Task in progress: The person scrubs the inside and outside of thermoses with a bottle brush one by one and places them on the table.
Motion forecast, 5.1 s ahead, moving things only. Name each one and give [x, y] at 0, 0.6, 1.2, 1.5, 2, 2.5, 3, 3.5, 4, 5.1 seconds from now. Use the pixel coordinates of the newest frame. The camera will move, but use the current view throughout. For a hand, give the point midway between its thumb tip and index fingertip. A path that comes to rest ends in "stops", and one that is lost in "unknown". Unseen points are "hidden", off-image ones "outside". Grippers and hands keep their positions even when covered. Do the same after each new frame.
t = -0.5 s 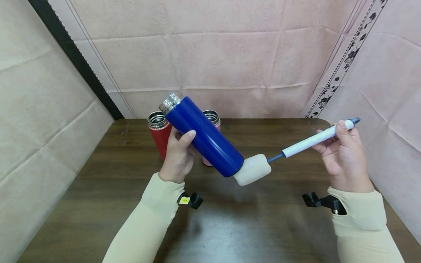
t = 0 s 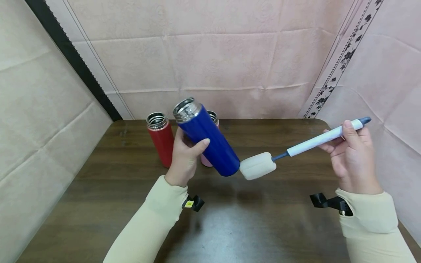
blue thermos: [208, 138] [234, 148] [249, 140] [249, 138] [250, 137] [254, 137] stops
bottle brush with white sponge head: [301, 148] [310, 134] [314, 131] [315, 131] [321, 135] [325, 137] [322, 139] [322, 143] [323, 146] [319, 151]
left hand: [199, 128] [230, 139] [245, 135] [246, 132] [247, 130] [251, 131] stops
right hand: [346, 124] [343, 118] [337, 120] [336, 122] [346, 125] [351, 128] [347, 131] [345, 137] [347, 141] [339, 153]

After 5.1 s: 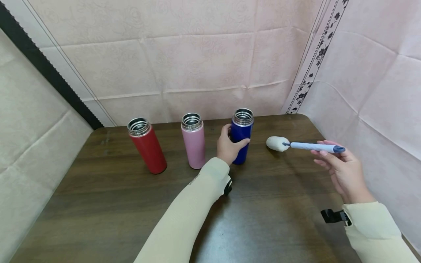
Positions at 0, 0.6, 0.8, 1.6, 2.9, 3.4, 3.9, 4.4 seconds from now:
bottle brush with white sponge head: [301, 145] [300, 155] [299, 158] [294, 165] [292, 169] [291, 170] [288, 172] hidden
right hand: [320, 146] [322, 157] [321, 162] [301, 173] [300, 182] [300, 185] [295, 187] unknown

